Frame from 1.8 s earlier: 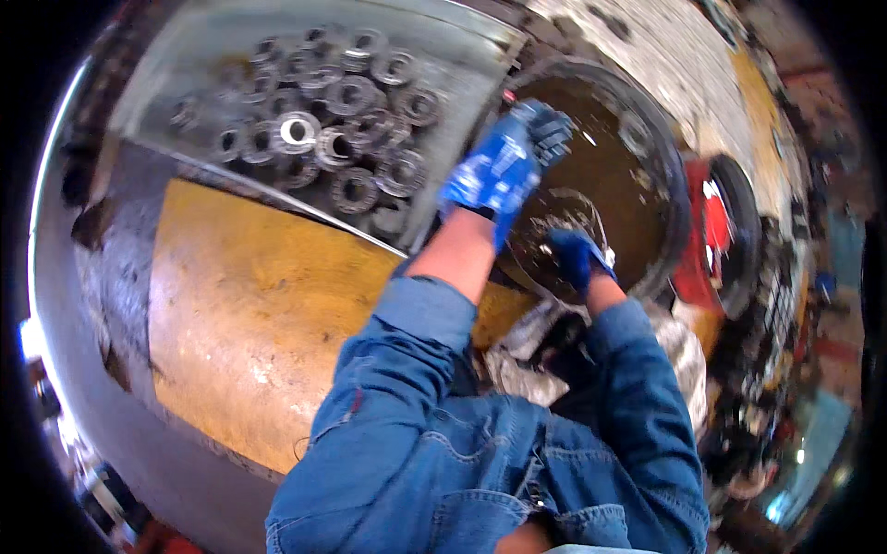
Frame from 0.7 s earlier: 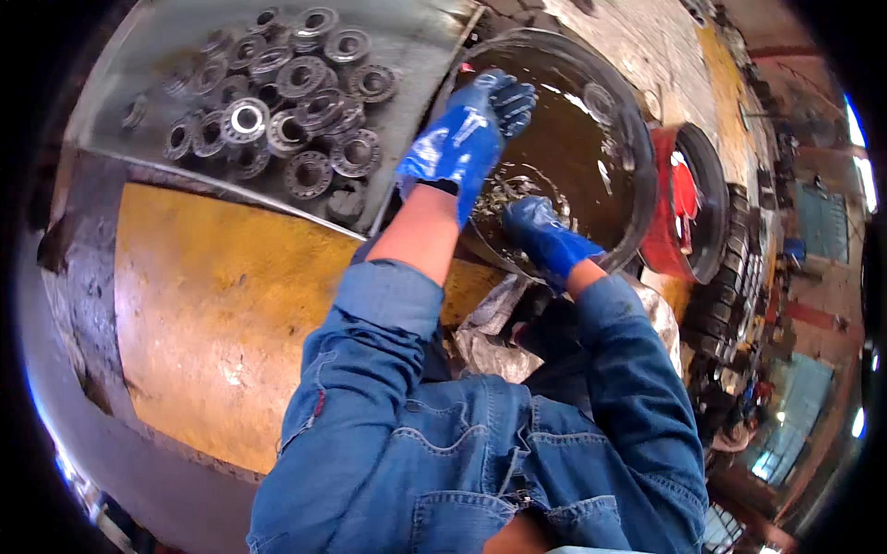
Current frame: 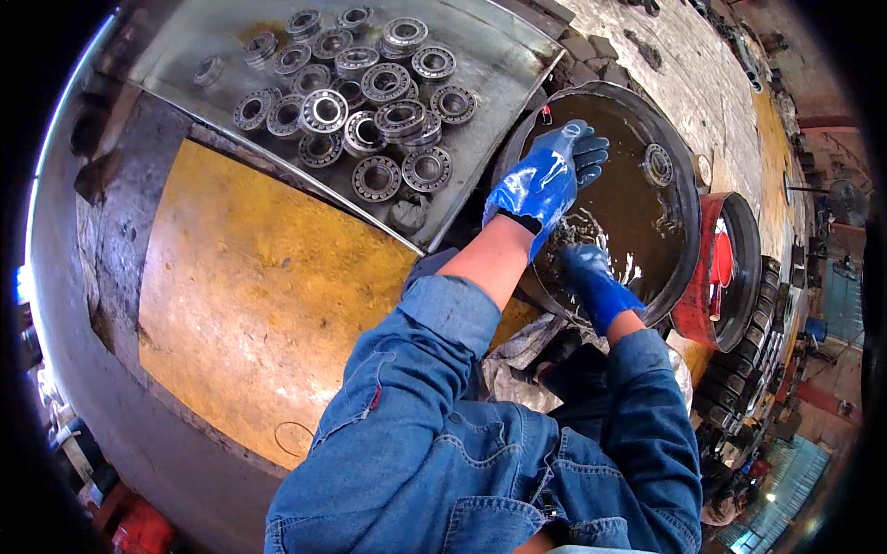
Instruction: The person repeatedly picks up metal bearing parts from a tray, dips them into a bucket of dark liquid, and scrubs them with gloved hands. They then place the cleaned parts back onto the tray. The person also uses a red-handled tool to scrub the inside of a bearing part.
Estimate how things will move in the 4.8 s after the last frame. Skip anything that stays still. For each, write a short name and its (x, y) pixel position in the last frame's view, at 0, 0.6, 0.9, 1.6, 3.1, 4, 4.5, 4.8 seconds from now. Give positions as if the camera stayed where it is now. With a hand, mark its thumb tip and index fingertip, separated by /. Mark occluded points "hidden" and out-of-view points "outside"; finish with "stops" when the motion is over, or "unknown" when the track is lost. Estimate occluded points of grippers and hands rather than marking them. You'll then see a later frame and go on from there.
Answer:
left hand: (580, 126)/(593, 131) (578, 125)/(592, 129) (579, 124)/(595, 131) (609, 216)/(591, 179) (558, 236)/(557, 207) (549, 227)/(551, 207) stops
right hand: (561, 262)/(566, 251) (563, 251)/(564, 251) (551, 247)/(555, 243) (561, 253)/(564, 250) (545, 254)/(550, 251) (540, 251)/(548, 249) (539, 262)/(546, 255) (539, 265)/(547, 243)

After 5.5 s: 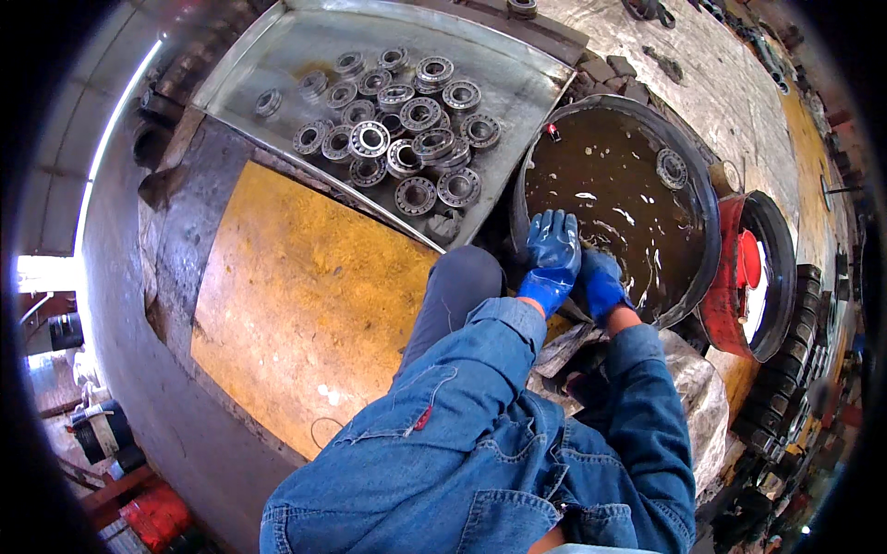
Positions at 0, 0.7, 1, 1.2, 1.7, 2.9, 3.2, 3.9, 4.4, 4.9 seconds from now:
left hand: (578, 233)/(576, 213) (590, 228)/(590, 211) (588, 229)/(588, 212) (587, 229)/(586, 214) (594, 228)/(595, 211) (586, 227)/(588, 213) stops

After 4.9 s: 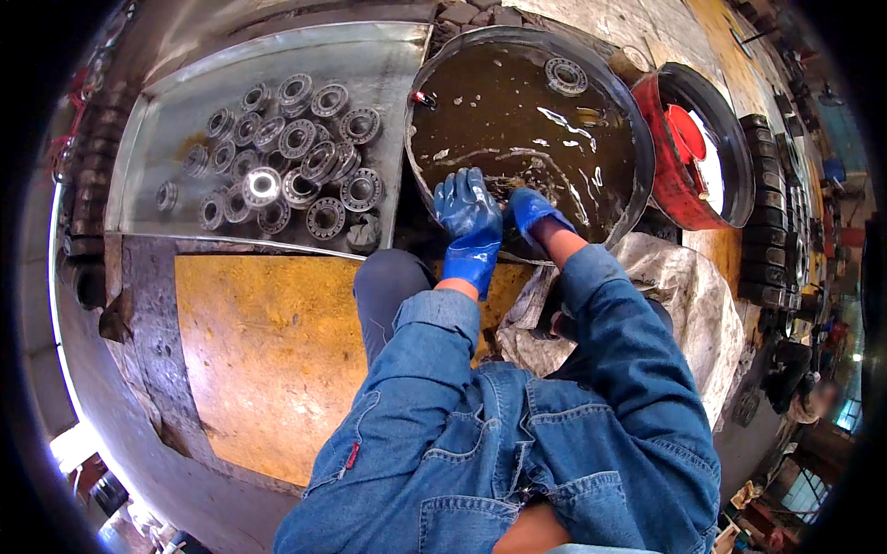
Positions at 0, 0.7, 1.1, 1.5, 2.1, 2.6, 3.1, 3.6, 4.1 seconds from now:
steel roller bearing: (509, 198) (504, 196) (518, 200) (523, 198) (530, 195) (536, 193) (567, 181) (573, 174) (549, 177)
left hand: (481, 185)/(477, 170) (482, 186)/(478, 170) (483, 184)/(480, 169) (482, 183)/(480, 168) (482, 184)/(479, 169) (478, 183)/(478, 167) (464, 186)/(465, 167) (459, 184)/(457, 166) (474, 138)/(475, 154)
right hand: (498, 211)/(503, 205) (499, 220)/(507, 209) (497, 214)/(500, 207) (502, 213)/(512, 212) (503, 214)/(504, 204) (549, 191)/(560, 197) (588, 200)/(573, 203) (603, 195)/(586, 202) (578, 196)/(560, 201)

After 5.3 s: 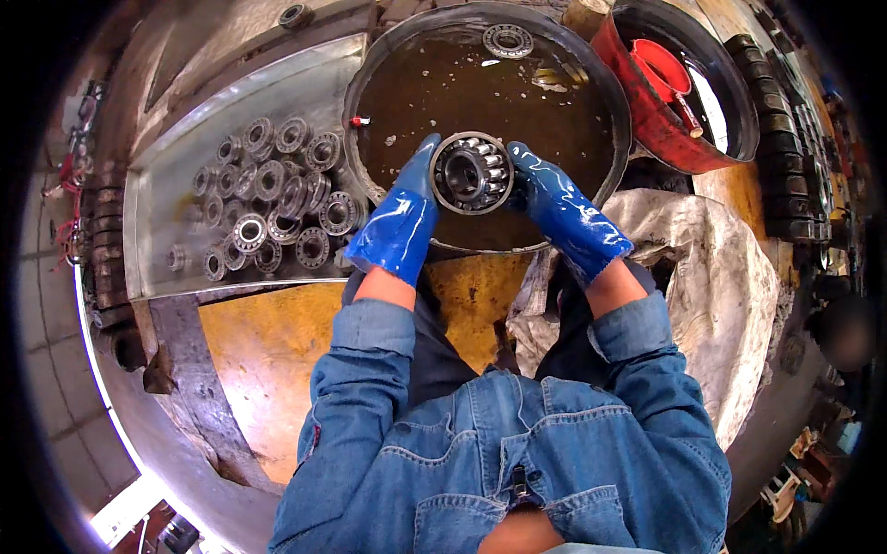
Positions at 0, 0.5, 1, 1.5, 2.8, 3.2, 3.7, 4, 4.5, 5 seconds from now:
steel roller bearing: (471, 173) (473, 173) (488, 173) (393, 135) (291, 100) stops
steel roller bearing: hidden hidden hidden hidden hidden hidden hidden hidden (517, 211) (499, 215)
left hand: (431, 141)/(446, 141) (440, 146)/(441, 162) (452, 141)/(459, 161) (297, 162)/(319, 148) (355, 120)/(370, 111) (374, 110)/(394, 102) (378, 109)/(395, 103) (366, 120)/(384, 110) (371, 115)/(390, 105) (376, 115)/(396, 107)
right hand: (518, 146)/(492, 155) (508, 151)/(497, 153) (516, 157)/(504, 158) (530, 144)/(511, 143) (526, 187)/(540, 182) (566, 196)/(571, 193) (567, 185)/(572, 184) (545, 193)/(550, 184) (502, 222)/(516, 215) (490, 221)/(495, 218)

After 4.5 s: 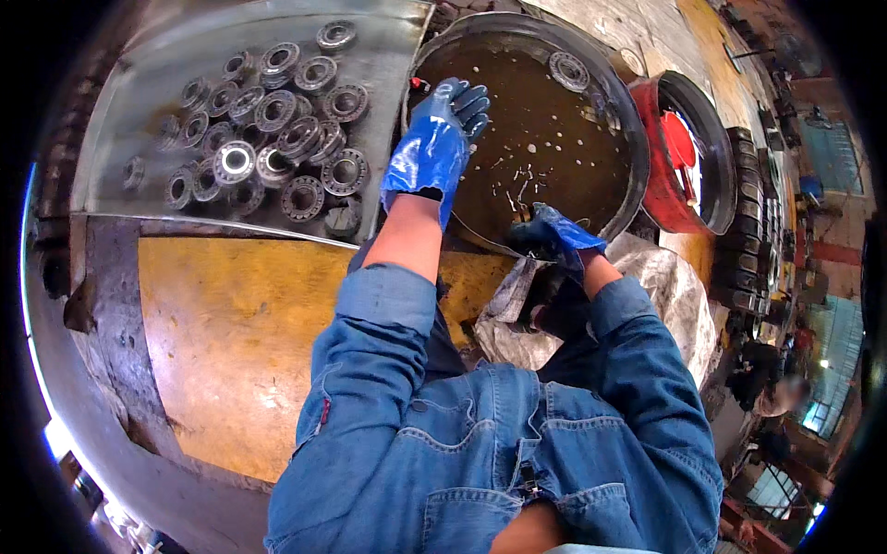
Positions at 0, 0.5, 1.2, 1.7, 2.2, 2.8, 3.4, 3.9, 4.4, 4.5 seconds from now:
steel roller bearing: (525, 222) (515, 220) (517, 204) (533, 205) (531, 189) (535, 199) (532, 205) (543, 201) (541, 195) (529, 199)
left hand: (445, 83)/(463, 82) (450, 85)/(467, 86) (455, 82)/(474, 81) (453, 80)/(470, 79) (442, 83)/(461, 82) (450, 81)/(467, 81) (455, 80)/(474, 81) stops
right hand: (512, 228)/(520, 224) (507, 224)/(508, 223) (519, 217)/(513, 203) (534, 221)/(538, 209) (534, 221)/(535, 210) (535, 211)/(536, 197) (528, 207)/(534, 201) (532, 212)/(532, 204) (534, 206)/(537, 198) (527, 207)/(532, 201)

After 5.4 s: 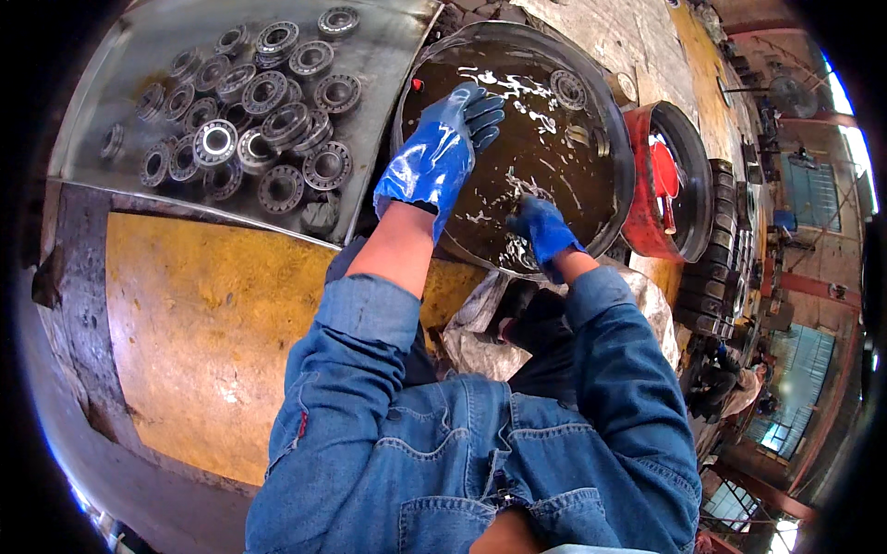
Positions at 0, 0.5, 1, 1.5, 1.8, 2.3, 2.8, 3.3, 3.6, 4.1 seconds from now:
left hand: (473, 88)/(493, 92) (516, 194)/(496, 157) (492, 201)/(476, 171) (500, 200)/(481, 174) (506, 198)/(488, 173) (503, 202)/(484, 177) (500, 202)/(483, 180) (502, 203)/(483, 178) (494, 204)/(476, 181) (494, 203)/(478, 183)
right hand: (515, 216)/(523, 209) (505, 213)/(509, 210) (501, 227)/(507, 219) (513, 231)/(517, 224) (519, 227)/(522, 222) (517, 233)/(517, 222) (508, 225)/(513, 218) (513, 230)/(517, 221) (504, 226)/(508, 220) (504, 231)/(512, 227)

